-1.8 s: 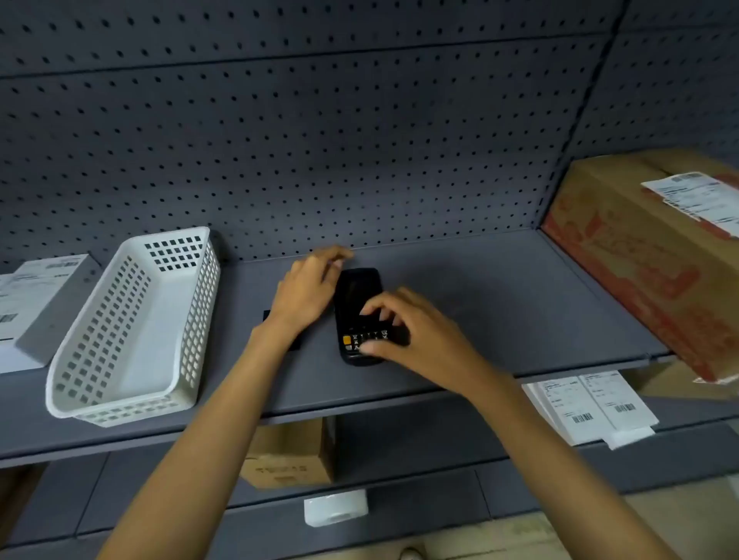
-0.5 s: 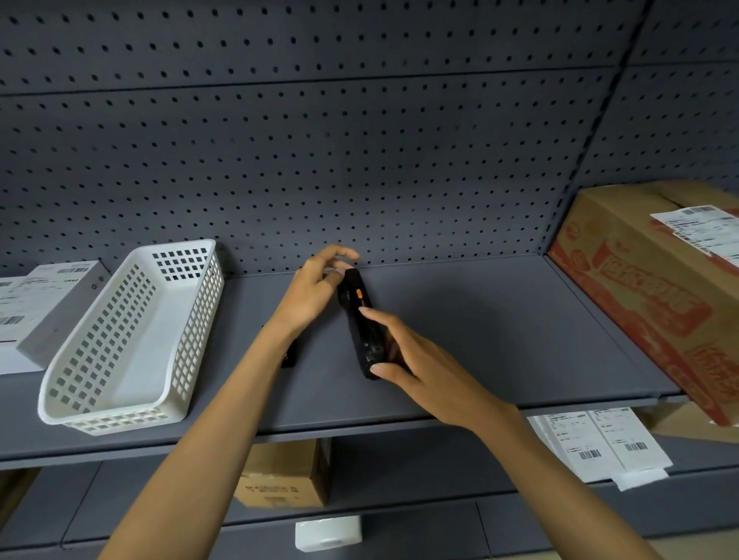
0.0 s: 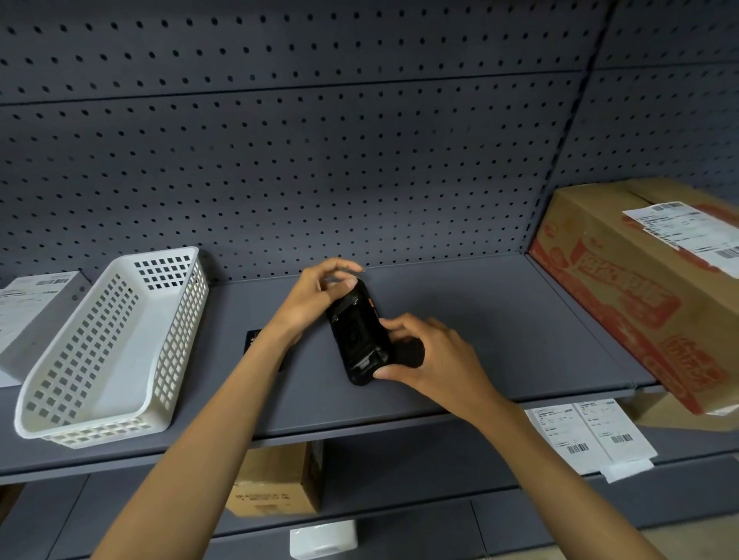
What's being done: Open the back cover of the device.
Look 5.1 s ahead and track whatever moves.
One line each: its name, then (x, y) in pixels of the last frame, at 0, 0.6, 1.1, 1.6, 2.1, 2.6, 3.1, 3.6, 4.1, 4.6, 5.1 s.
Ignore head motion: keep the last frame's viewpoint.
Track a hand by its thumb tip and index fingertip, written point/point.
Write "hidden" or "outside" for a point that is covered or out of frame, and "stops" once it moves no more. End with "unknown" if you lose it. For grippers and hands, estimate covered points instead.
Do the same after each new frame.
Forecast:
left hand: (353, 282)/(360, 273) (352, 291)/(363, 291) (345, 332)/(337, 292) (343, 335)/(332, 291) (345, 337)/(332, 292) (346, 344)/(332, 293) stops
right hand: (376, 369)/(382, 319) (367, 384)/(381, 343) (345, 310)/(353, 281) (329, 313)/(348, 298) (330, 313)/(347, 297) (330, 309)/(347, 293) (335, 309)/(347, 292) (326, 313)/(349, 297) (329, 313)/(341, 297) (333, 316)/(341, 301) (348, 307)/(342, 298)

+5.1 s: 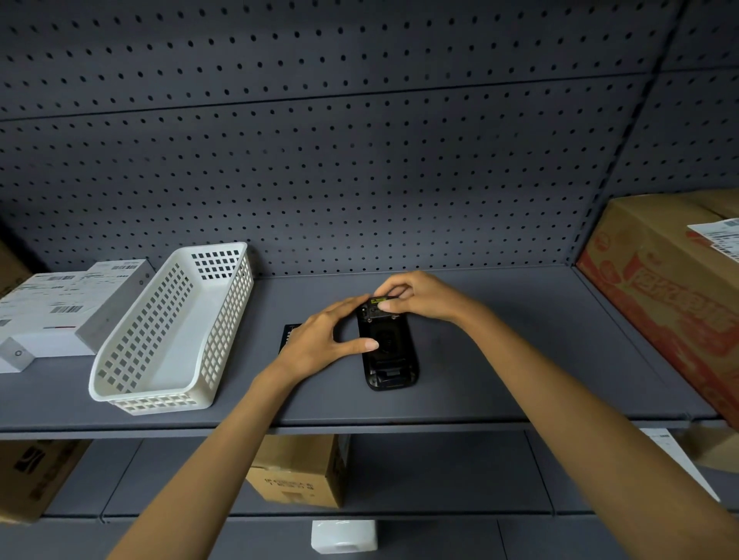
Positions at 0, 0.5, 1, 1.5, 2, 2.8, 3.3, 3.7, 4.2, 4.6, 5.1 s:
left hand: (378, 343)/(367, 292) (376, 343)/(366, 292) (379, 344)/(367, 293) (378, 343)/(367, 293) (376, 342)/(367, 291) (376, 343)/(367, 292) (379, 343)/(369, 294) (377, 342)/(379, 319) (362, 313)/(382, 319) (363, 307)/(383, 314) (374, 311)/(378, 306)
right hand: (381, 308)/(376, 299) (403, 314)/(387, 293) (400, 310)/(388, 294) (401, 313)/(389, 293) (402, 315)/(388, 293) (400, 315)/(388, 293) (398, 316)/(388, 295) (403, 311)/(386, 314) (404, 314)/(384, 315) (402, 317)/(384, 314) (391, 307)/(386, 306)

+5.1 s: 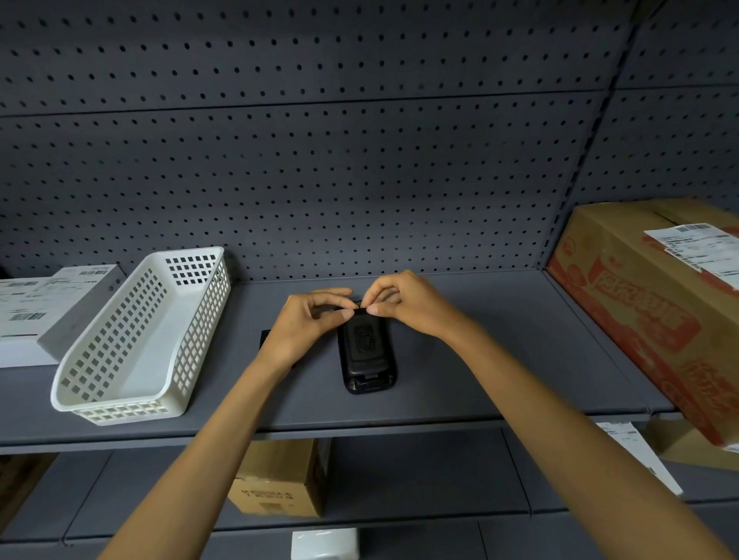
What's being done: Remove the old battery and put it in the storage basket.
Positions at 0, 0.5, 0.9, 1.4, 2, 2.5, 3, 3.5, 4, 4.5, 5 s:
black back cover: (366, 342) (373, 330) (423, 328) (454, 338) (447, 346) (443, 358) stops
left hand: (352, 315)/(356, 309) (362, 300)/(364, 293) (409, 297)/(413, 291) (441, 311)/(440, 306) (431, 324)/(431, 320) (420, 318)/(417, 314) (359, 310)/(357, 300) (360, 362)/(349, 304) (357, 371)/(349, 305) (359, 369)/(347, 318) (359, 367)/(345, 319)
right hand: (369, 310)/(364, 309) (378, 301)/(376, 293) (424, 296)/(421, 291) (457, 312)/(454, 307) (447, 325)/(444, 319) (428, 318)/(427, 309) (374, 320)/(368, 304) (366, 360)/(354, 309) (372, 367)/(368, 308) (371, 364)/(375, 328) (373, 366)/(379, 333)

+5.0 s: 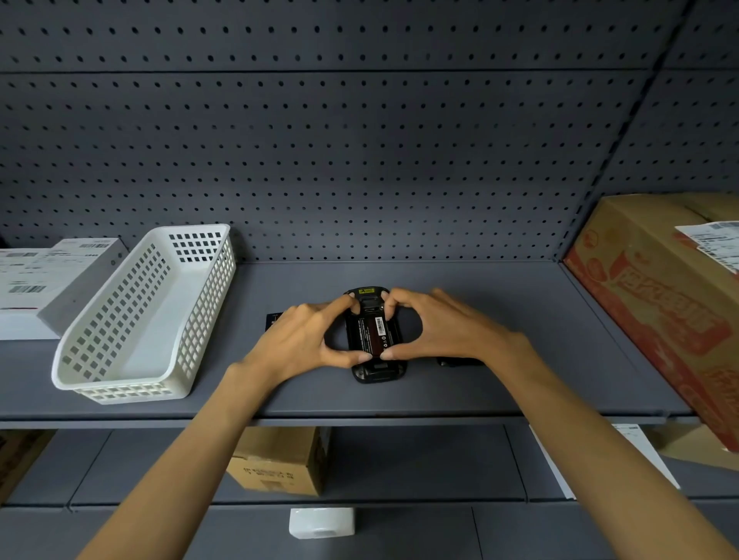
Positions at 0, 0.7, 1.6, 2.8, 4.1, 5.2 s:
black battery with red and white label: (374, 333) (373, 318) (374, 311) (322, 267) (146, 300) (173, 341)
left hand: (369, 356)/(355, 306) (363, 317)/(355, 305) (365, 302)/(361, 311) (309, 263)/(309, 255) (144, 327)/(141, 281) (149, 350)/(162, 321)
right hand: (383, 355)/(390, 321) (382, 314)/(385, 308) (380, 299)/(382, 310) (341, 265)/(334, 248) (194, 268)/(162, 279) (195, 304)/(188, 309)

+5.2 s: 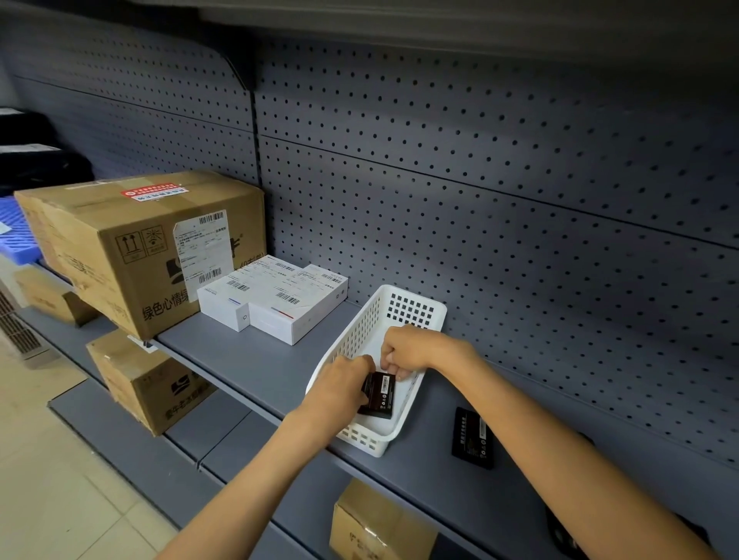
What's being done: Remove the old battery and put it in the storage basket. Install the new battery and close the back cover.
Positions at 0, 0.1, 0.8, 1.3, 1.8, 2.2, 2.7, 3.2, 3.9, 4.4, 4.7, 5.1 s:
black battery with red and white label: (473, 438) (473, 438) (473, 438) (473, 438) (473, 438) (478, 440) (478, 438) (490, 440) (539, 424) (613, 397) (671, 393) (691, 420)
left hand: (353, 390)/(366, 368) (354, 391)/(367, 365) (396, 343)/(423, 323) (460, 382)/(479, 358) (467, 445)/(481, 394) (464, 450)/(474, 399) (467, 456)/(469, 400) (474, 456)/(477, 403) (520, 409)/(520, 393) (582, 362)/(589, 360) (630, 349)/(635, 352) (648, 388)/(652, 359)
right hand: (399, 366)/(387, 365) (399, 362)/(386, 364) (464, 324)/(445, 329) (528, 367)/(501, 376) (509, 432)/(494, 399) (490, 468)/(483, 409) (485, 466)/(483, 409) (492, 467)/(499, 416) (545, 449)/(541, 403) (626, 410)/(609, 383) (691, 409)/(662, 385) (699, 448)/(698, 367)

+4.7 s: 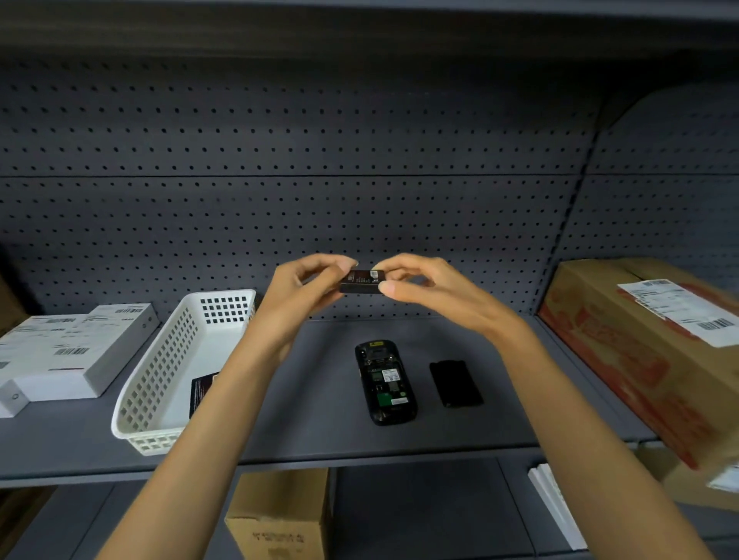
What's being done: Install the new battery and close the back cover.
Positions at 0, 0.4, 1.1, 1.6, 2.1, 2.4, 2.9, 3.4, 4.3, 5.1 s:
black battery with red and white label: (361, 281) (373, 291) (381, 324) (393, 327) (395, 345) (393, 348) (389, 366) (392, 381) stops
left hand: (346, 263)/(355, 264) (361, 284)/(361, 264) (372, 324)/(358, 293) (383, 336)/(369, 306) (386, 342)/(376, 322) (382, 341)/(372, 324) (379, 358)/(373, 347) (394, 392)/(384, 362) (397, 398)/(386, 367) (395, 402)/(390, 364)
right hand: (383, 286)/(371, 279) (392, 308)/(384, 258) (393, 333)/(389, 302) (407, 335)/(403, 322) (410, 352)/(406, 332) (406, 351)/(403, 311) (399, 373)/(392, 346) (402, 404)/(396, 364) (402, 394)/(391, 364) (400, 401)/(389, 369)

